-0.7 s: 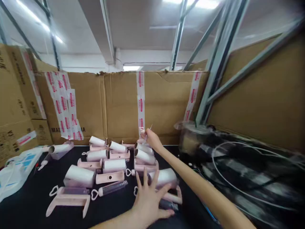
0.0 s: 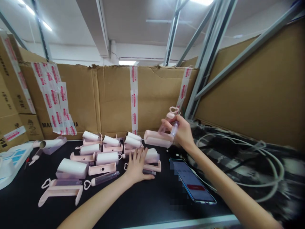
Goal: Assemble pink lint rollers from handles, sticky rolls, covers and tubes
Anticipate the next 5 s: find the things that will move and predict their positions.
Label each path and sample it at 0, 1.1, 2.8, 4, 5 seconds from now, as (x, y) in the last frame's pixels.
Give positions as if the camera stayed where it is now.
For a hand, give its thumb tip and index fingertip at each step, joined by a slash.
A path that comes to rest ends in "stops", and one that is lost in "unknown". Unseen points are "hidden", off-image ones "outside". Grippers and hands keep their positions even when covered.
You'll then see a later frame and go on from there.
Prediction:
pink roller frame: (158, 138) (135, 172) (123, 177) (114, 182) (119, 186)
purple handle with heart loop: (168, 123) (149, 139) hidden (128, 189) hidden
white sticky roll: hidden hidden (113, 179) (106, 184) (110, 183)
translucent purple cover: (157, 144) (145, 175) stops
clear-handled screwdriver: (173, 130) (166, 151) (130, 170) (144, 183) (123, 171)
left hand: (155, 178)/(149, 148) (117, 164)/(129, 154) (122, 165)/(124, 170) (116, 158)/(117, 166) (116, 159)/(117, 164)
right hand: (164, 121)/(171, 124) (148, 135)/(147, 137) (132, 177)/(125, 180) (132, 173)/(125, 175) (125, 179)/(119, 173)

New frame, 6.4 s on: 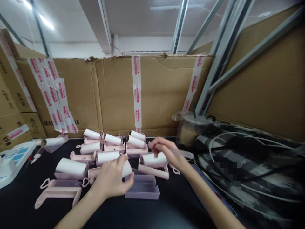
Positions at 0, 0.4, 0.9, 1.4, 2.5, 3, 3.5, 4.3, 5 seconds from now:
pink roller frame: (158, 139) (159, 146) (159, 146) (159, 146) (159, 146) (159, 146) (159, 146) (159, 146) (160, 128)
purple handle with heart loop: (168, 153) (168, 159) (168, 159) (168, 159) (168, 159) (168, 159) (168, 159) (164, 147) (162, 140)
white sticky roll: (122, 169) (124, 174) (123, 175) (123, 162) (141, 181) (137, 197) (133, 199) (130, 183) (141, 182)
translucent purple cover: (143, 187) (143, 187) (143, 187) (143, 187) (143, 187) (145, 206) (139, 211) (135, 192) (146, 191)
clear-handled screwdriver: (181, 153) (176, 190) (176, 200) (181, 178) (191, 167) (146, 174) (140, 185) (164, 172) (168, 134)
round pink end cap: hidden hidden (135, 172) (141, 186) hidden hidden hidden hidden hidden
left hand: (131, 173)/(129, 160) (132, 177)/(133, 162) (130, 181)/(132, 161) (115, 153)/(115, 150) (138, 176)/(139, 171) (128, 206)/(135, 187) (120, 212)/(131, 187) (123, 190)/(124, 179) (138, 180)/(131, 150)
right hand: (157, 144)/(151, 148) (152, 179)/(145, 186) (154, 185)/(149, 192) (156, 169)/(149, 175) (165, 149)/(158, 149) (137, 174)/(133, 170) (131, 179)/(133, 180) (144, 159)/(149, 163) (162, 132)/(162, 131)

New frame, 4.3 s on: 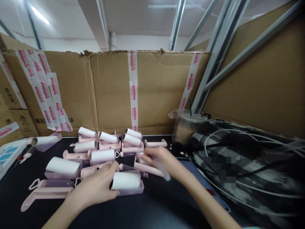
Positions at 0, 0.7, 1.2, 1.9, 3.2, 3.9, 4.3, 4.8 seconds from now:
pink roller frame: (155, 144) (156, 125) (122, 157) (131, 175) (132, 166) (129, 145) (161, 132) (136, 175)
purple handle with heart loop: (160, 144) (158, 138) (107, 186) (112, 175) (118, 177) (118, 163) (116, 183) (129, 228)
white sticky roll: (125, 181) (135, 179) (137, 177) stops
translucent purple cover: (130, 190) (141, 192) (135, 189) stops
clear-handled screwdriver: (160, 169) (164, 131) (146, 171) (173, 169) (162, 175) (141, 162) (177, 151) (164, 198)
left hand: (116, 189)/(119, 177) (133, 177)/(126, 147) (114, 156)/(121, 137) (124, 172)/(125, 170) (127, 178)/(128, 170) (121, 163)/(120, 162) (116, 190)/(121, 177) (124, 216)/(129, 209)
right hand: (140, 156)/(145, 160) (159, 129)/(158, 129) (131, 166)/(124, 158) (143, 158)/(141, 175) (138, 169)/(134, 155) (134, 145)/(136, 149) (159, 140)/(165, 142) (141, 188)/(142, 175)

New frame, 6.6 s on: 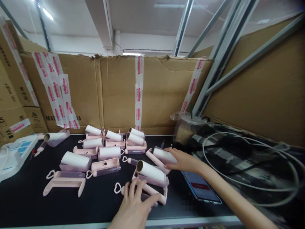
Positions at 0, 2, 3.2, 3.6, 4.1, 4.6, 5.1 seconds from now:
pink roller frame: (153, 193) (153, 175) (137, 166) (147, 160) (143, 161) (138, 158) (137, 159)
purple handle with heart loop: (136, 194) (143, 180) (127, 162) (130, 166) (129, 168) (129, 174) (123, 187)
white sticky roll: (164, 156) (154, 140) stops
pink roller frame: (158, 162) (152, 146) stops
left hand: (147, 205)/(159, 195) (74, 175)/(75, 180) (128, 166)/(127, 163) (130, 168)/(131, 165) (129, 173)/(129, 164) (132, 177)/(133, 176) (131, 170)/(138, 183)
right hand: (166, 164)/(162, 150) (145, 162)/(142, 165) (139, 171)/(138, 168) (146, 156)/(143, 153) (141, 156)/(138, 157) (138, 164)/(134, 163) (139, 165)/(133, 166)

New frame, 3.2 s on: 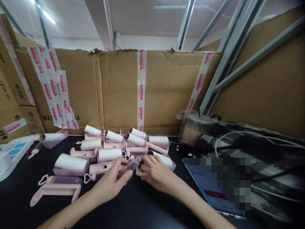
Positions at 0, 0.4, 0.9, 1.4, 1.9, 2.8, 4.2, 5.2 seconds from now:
pink roller frame: (141, 170) (153, 164) (148, 166) (142, 162) (142, 163) (144, 182) (144, 188) (144, 188)
purple handle with heart loop: (130, 167) (133, 171) (132, 173) (132, 181) (125, 198) (126, 203) stops
white sticky roll: (161, 160) (161, 160) (161, 160) (161, 160) (161, 160) (159, 160) (126, 164) (122, 159)
left hand: (130, 171)/(129, 167) (133, 174)/(134, 170) (131, 180)/(131, 168) (136, 185)/(136, 183) (134, 176)/(143, 193) (133, 182)/(129, 194) (127, 171)/(126, 157) (121, 157)/(109, 146)
right hand: (144, 177)/(142, 173) (152, 160)/(149, 156) (146, 159)/(143, 161) (142, 169)/(138, 168) (144, 171)/(137, 171) (158, 162)/(156, 151) (141, 164)/(135, 151) (151, 151)/(150, 152)

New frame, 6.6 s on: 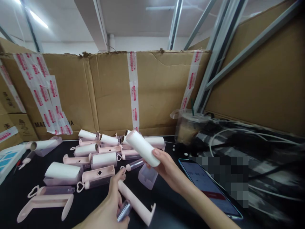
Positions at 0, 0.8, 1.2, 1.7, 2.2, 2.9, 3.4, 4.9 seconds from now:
pink roller frame: (137, 204) (127, 175) (128, 176) (119, 188) (121, 198) (118, 188) (119, 184) (135, 185)
purple handle with heart loop: (123, 212) (114, 190) (112, 201) (117, 210) (116, 215) (116, 210) (128, 214) (141, 169)
white sticky roll: (143, 148) (134, 162) (133, 161) (119, 175) (120, 184) (116, 175) (121, 170) (135, 197)
round pink end cap: (130, 135) (117, 156) (116, 155) hidden hidden hidden hidden hidden
left hand: (124, 211)/(122, 170) (120, 185)/(108, 160) (113, 165)/(103, 147) (114, 164)/(113, 167) (117, 167)/(116, 170) (113, 163)/(110, 165) (107, 159)/(118, 160) (126, 203)/(125, 179)
right hand: (151, 150)/(142, 152) (137, 162)/(138, 162) (136, 166)/(138, 165) (134, 168)/(133, 180) (131, 174)/(135, 186) (142, 179)/(135, 166) (134, 191)/(118, 187) (140, 205)/(132, 173)

